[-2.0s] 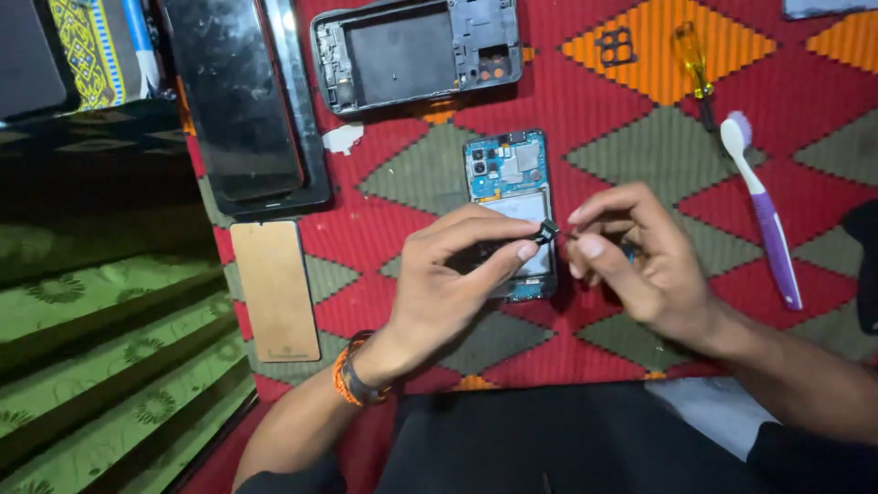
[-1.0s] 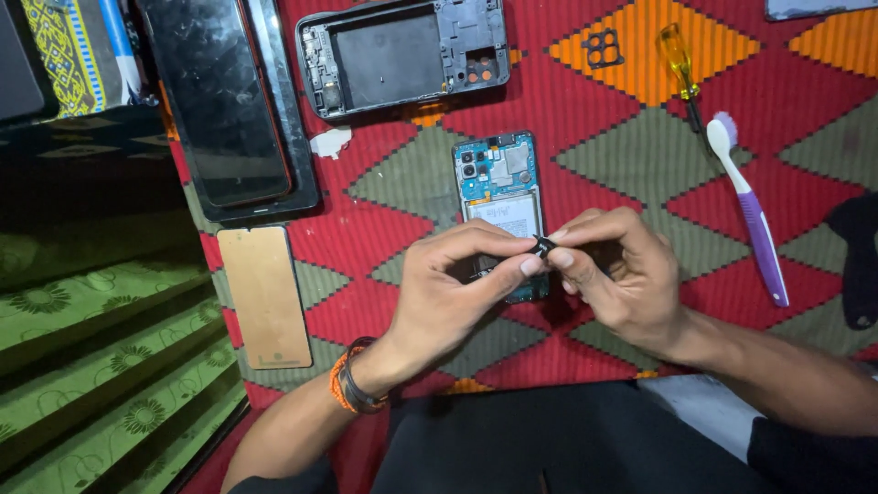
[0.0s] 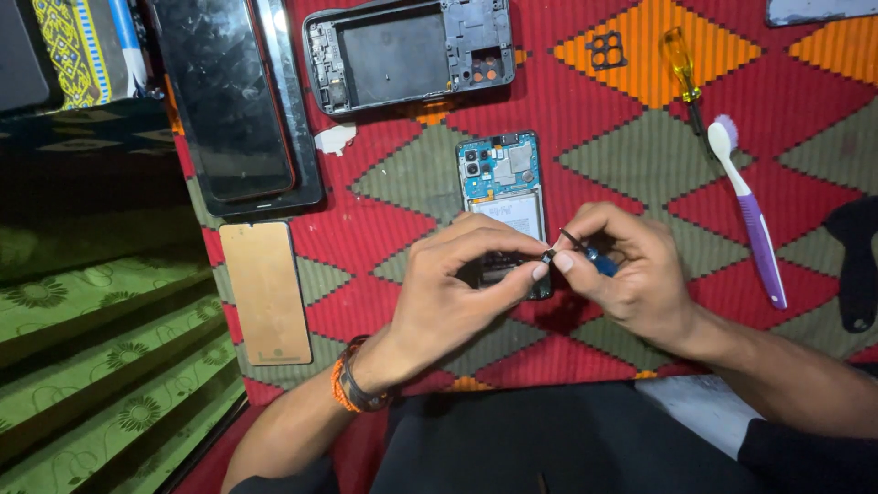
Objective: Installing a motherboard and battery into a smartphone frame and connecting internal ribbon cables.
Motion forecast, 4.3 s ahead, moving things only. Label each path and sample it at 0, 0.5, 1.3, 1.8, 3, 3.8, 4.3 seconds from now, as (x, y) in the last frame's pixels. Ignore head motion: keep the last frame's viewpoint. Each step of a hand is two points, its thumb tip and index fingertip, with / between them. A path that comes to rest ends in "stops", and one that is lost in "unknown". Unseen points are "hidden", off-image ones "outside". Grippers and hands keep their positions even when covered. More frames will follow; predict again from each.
black ribbon cable with white lettering: (510, 266) (511, 271) (527, 252) (540, 243) (530, 249) stops
small blue-handled screwdriver: (590, 252) (594, 247) (573, 253) (581, 230) (573, 239) stops
left hand: (544, 265)/(544, 253) (540, 268)/(544, 262) (514, 233)/(513, 213) (491, 214)/(501, 208) (503, 213)/(507, 191) stops
right hand: (551, 253)/(561, 252) (553, 262)/(565, 259) (538, 259)/(540, 243) (554, 239)/(558, 223) (535, 244)/(553, 235) stops

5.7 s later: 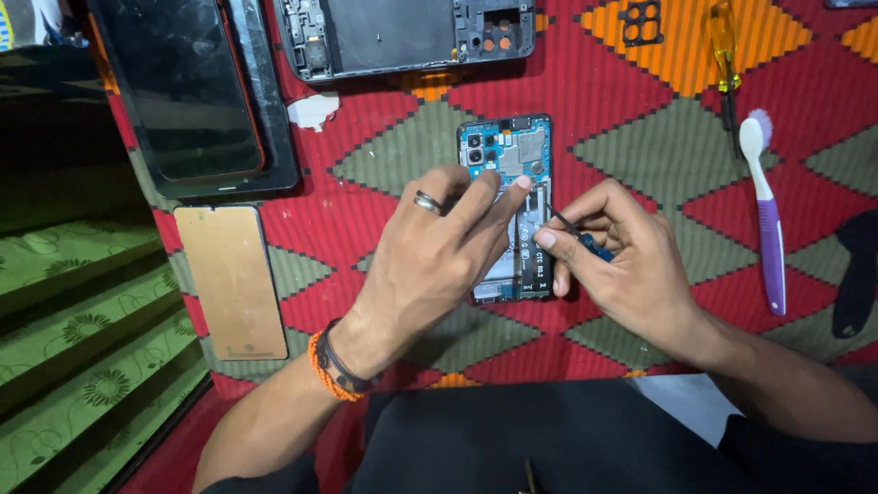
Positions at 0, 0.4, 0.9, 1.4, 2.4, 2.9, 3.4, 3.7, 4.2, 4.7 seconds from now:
black ribbon cable with white lettering: (535, 247) (534, 248) (538, 246) (539, 242) (532, 238) (529, 229) stops
small blue-handled screwdriver: (583, 237) (583, 239) (584, 237) (583, 237) (589, 228) (582, 223) (580, 224) (579, 219) stops
left hand: (511, 217)/(519, 179) (499, 210)/(519, 172) (491, 211)/(520, 176) (498, 210)/(522, 177) (490, 209)/(512, 175) (485, 206)/(506, 173) (489, 216)/(505, 174) (498, 221)/(503, 178) (504, 225)/(505, 176) (497, 221)/(508, 174)
right hand: (541, 241)/(559, 231) (541, 241)/(562, 229) (544, 239)/(562, 229) (545, 241)/(563, 230) (554, 199)/(539, 181) (557, 195)/(543, 177) (560, 207)/(548, 182) (563, 198)/(547, 180) (548, 201)/(547, 177) (533, 209)/(545, 178)

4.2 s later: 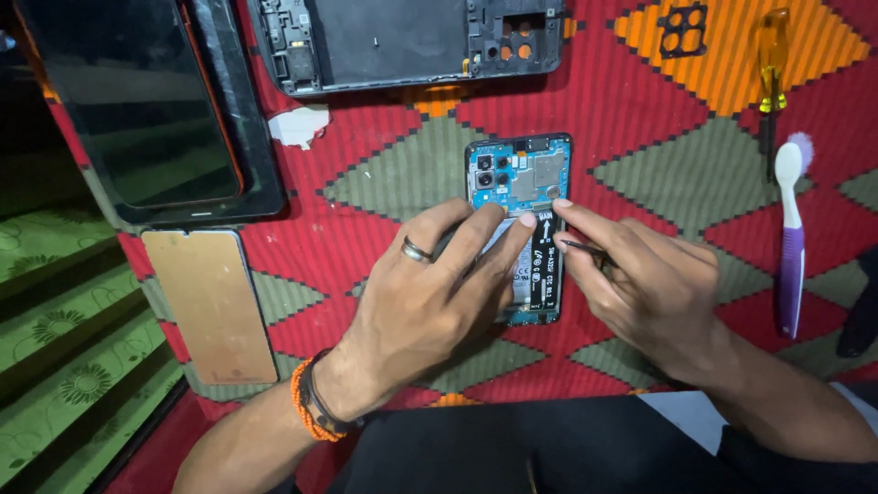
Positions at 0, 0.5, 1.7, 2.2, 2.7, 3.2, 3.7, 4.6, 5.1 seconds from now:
black ribbon cable with white lettering: (545, 262) (545, 262) (546, 265) (544, 268) (545, 263) (549, 264) (548, 267) (546, 271) (550, 283)
small blue-handled screwdriver: (593, 252) (590, 255) (582, 257) (596, 286) (575, 329) (599, 304) (623, 277) (606, 269) (620, 276)
left hand: (516, 264)/(520, 215) (508, 259)/(524, 214) (504, 243)/(529, 204) (513, 248)/(531, 205) (516, 251)/(532, 205) (514, 252)/(532, 206) (517, 254)/(535, 208) (512, 258)/(531, 212) (513, 260)/(522, 225)
right hand: (561, 229)/(563, 208) (545, 238)/(561, 210) (562, 231)/(558, 209) (552, 302)/(572, 279) (538, 318)/(551, 303) (539, 323)/(540, 313) (583, 232)/(583, 220) (569, 222)/(558, 209) (580, 231)/(578, 209)

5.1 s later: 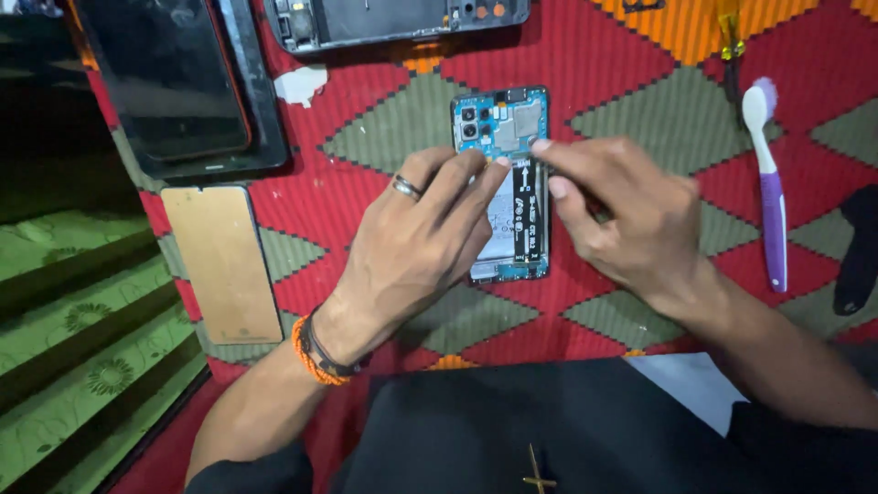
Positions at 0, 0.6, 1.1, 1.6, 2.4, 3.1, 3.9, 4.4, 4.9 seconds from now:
small blue-handled screwdriver: (595, 209) (617, 266) (591, 269) (584, 288) (580, 290) (567, 293) (547, 286) (575, 282) (535, 293)
left hand: (492, 196)/(497, 156) (524, 265)/(519, 219) (527, 262)/(519, 233) (533, 260)/(520, 236) (515, 283)/(512, 238) (514, 280)/(505, 241) (498, 273)/(496, 237) (474, 277)/(508, 251) (488, 291)/(509, 251)
right hand: (556, 168)/(553, 145) (571, 256)/(573, 250) (538, 276)/(552, 246) (553, 258)/(551, 262) (557, 253)/(548, 259) (555, 268)/(537, 262) (522, 264)/(530, 250) (541, 256)/(555, 246) (516, 274)/(527, 254)

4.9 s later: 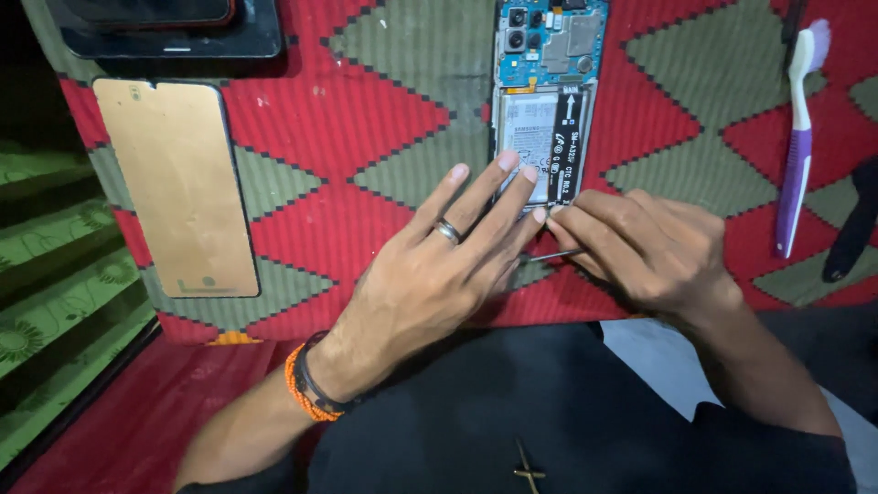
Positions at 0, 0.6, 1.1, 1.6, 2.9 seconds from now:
small blue-handled screwdriver: (569, 254) (568, 239) (551, 251) (554, 261) (598, 186)
left hand: (513, 251)/(546, 205) (520, 244)/(526, 192) (514, 237)/(533, 193) (522, 251)/(535, 202) (520, 241)/(528, 213)
right hand: (550, 232)/(563, 210) (558, 211)/(562, 217) (557, 235)/(554, 224) (570, 240)/(553, 216) (607, 162)/(613, 186)

